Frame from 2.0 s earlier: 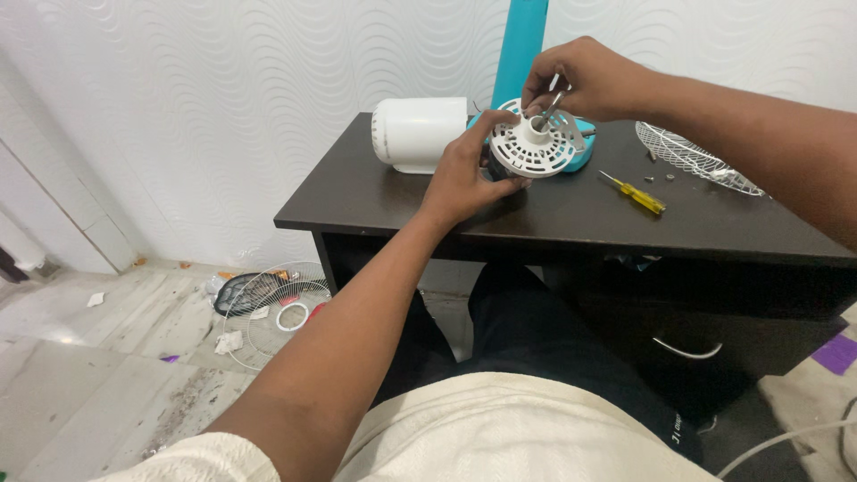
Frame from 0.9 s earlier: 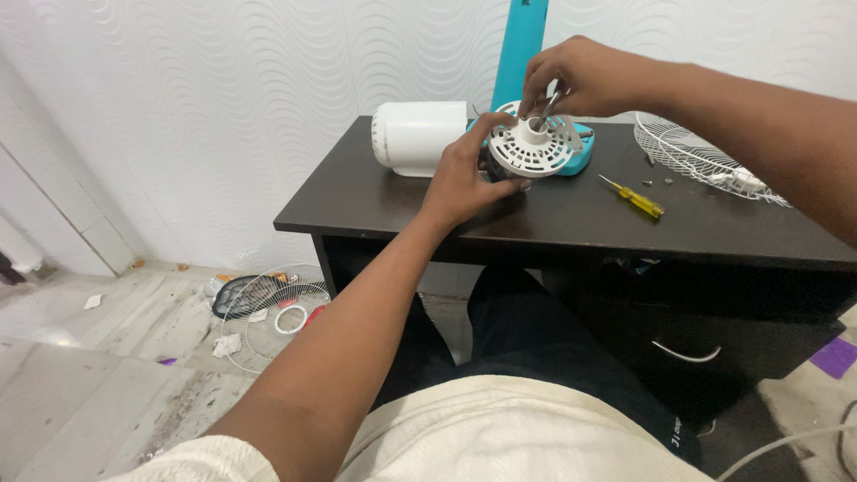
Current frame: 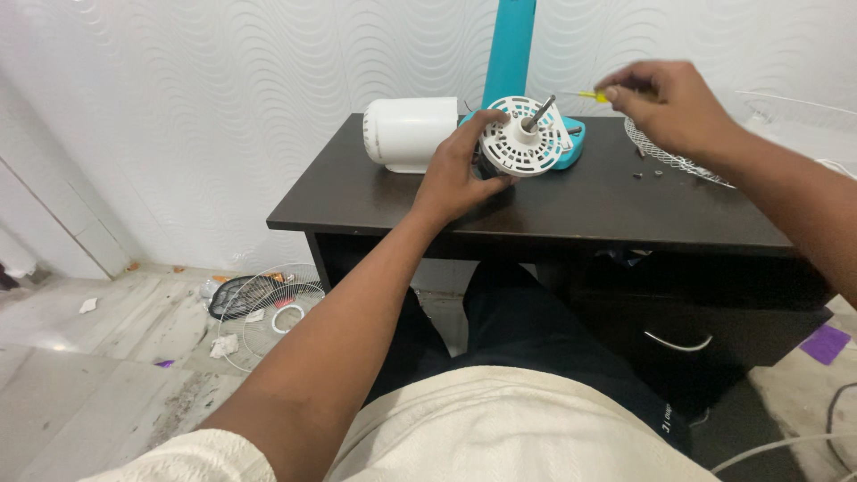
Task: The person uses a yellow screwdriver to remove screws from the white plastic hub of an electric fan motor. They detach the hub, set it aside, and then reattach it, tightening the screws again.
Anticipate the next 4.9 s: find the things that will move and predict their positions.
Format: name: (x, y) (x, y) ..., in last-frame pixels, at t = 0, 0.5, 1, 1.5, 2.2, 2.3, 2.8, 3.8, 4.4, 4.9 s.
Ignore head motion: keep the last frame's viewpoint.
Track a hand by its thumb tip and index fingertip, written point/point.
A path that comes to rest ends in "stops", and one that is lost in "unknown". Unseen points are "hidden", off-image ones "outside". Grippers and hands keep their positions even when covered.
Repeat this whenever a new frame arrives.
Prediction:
yellow screwdriver: (601, 96) (548, 83) (546, 84) (550, 77) (541, 83) (539, 83) (537, 75) (533, 78) (527, 66) (537, 69)
right hand: (614, 101)/(610, 96) (563, 74)/(560, 67) (558, 75)/(557, 70) (563, 69)/(561, 63) (553, 80)/(548, 75) (552, 82)/(546, 74) (543, 86)/(545, 61) (542, 60)/(547, 44) (532, 63)/(530, 35) (551, 52)/(550, 29)

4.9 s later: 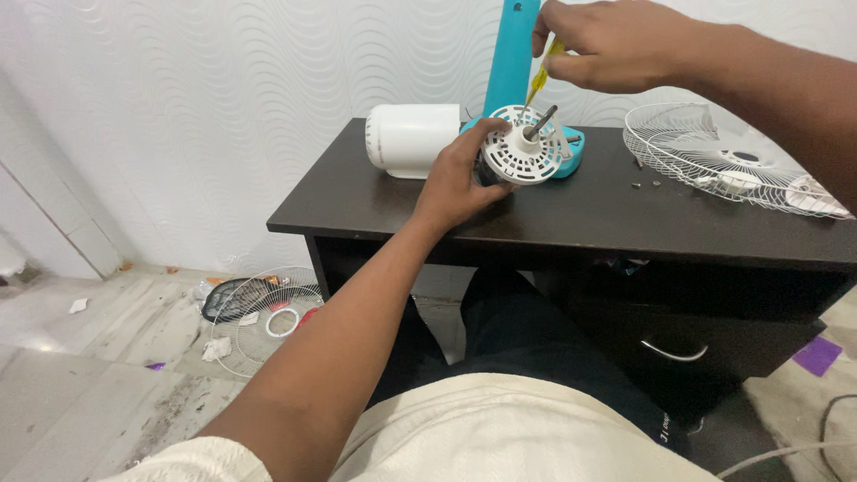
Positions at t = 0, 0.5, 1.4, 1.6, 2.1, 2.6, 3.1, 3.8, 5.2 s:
right hand: (552, 62)/(551, 39) (540, 68)/(577, 55) (571, 36)/(575, 28) (577, 49)/(568, 34) (573, 56)/(570, 38) (564, 61)/(573, 43) (553, 59)/(570, 49) (573, 50)/(570, 32) (550, 45)/(565, 33)

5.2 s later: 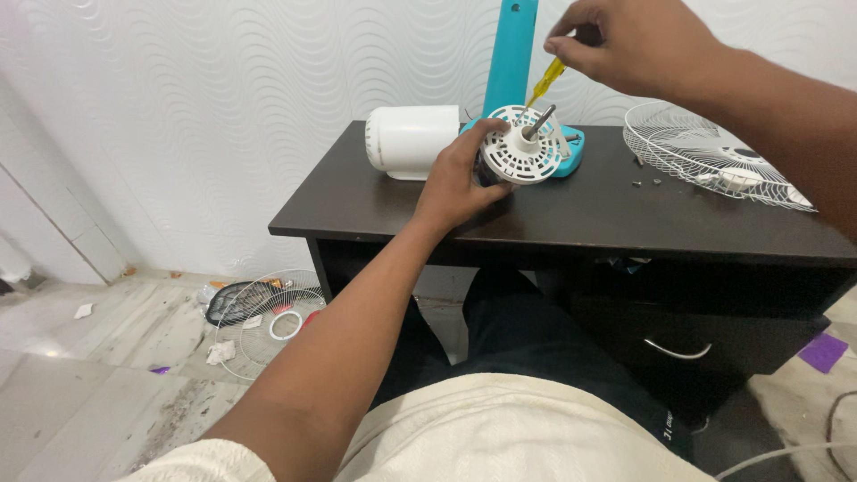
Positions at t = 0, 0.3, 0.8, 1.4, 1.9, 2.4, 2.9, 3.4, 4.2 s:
yellow screwdriver: (546, 79) (539, 77) (546, 84) (543, 80) (548, 81) (546, 82) (549, 89) (553, 94) (605, 151)
right hand: (550, 46)/(566, 34) (559, 54)/(550, 35) (547, 48)/(572, 39) (555, 58)/(590, 48) (553, 83)/(551, 64) (559, 84)/(565, 51) (555, 74)/(574, 63) (557, 77)/(594, 82) (588, 164)/(587, 149)

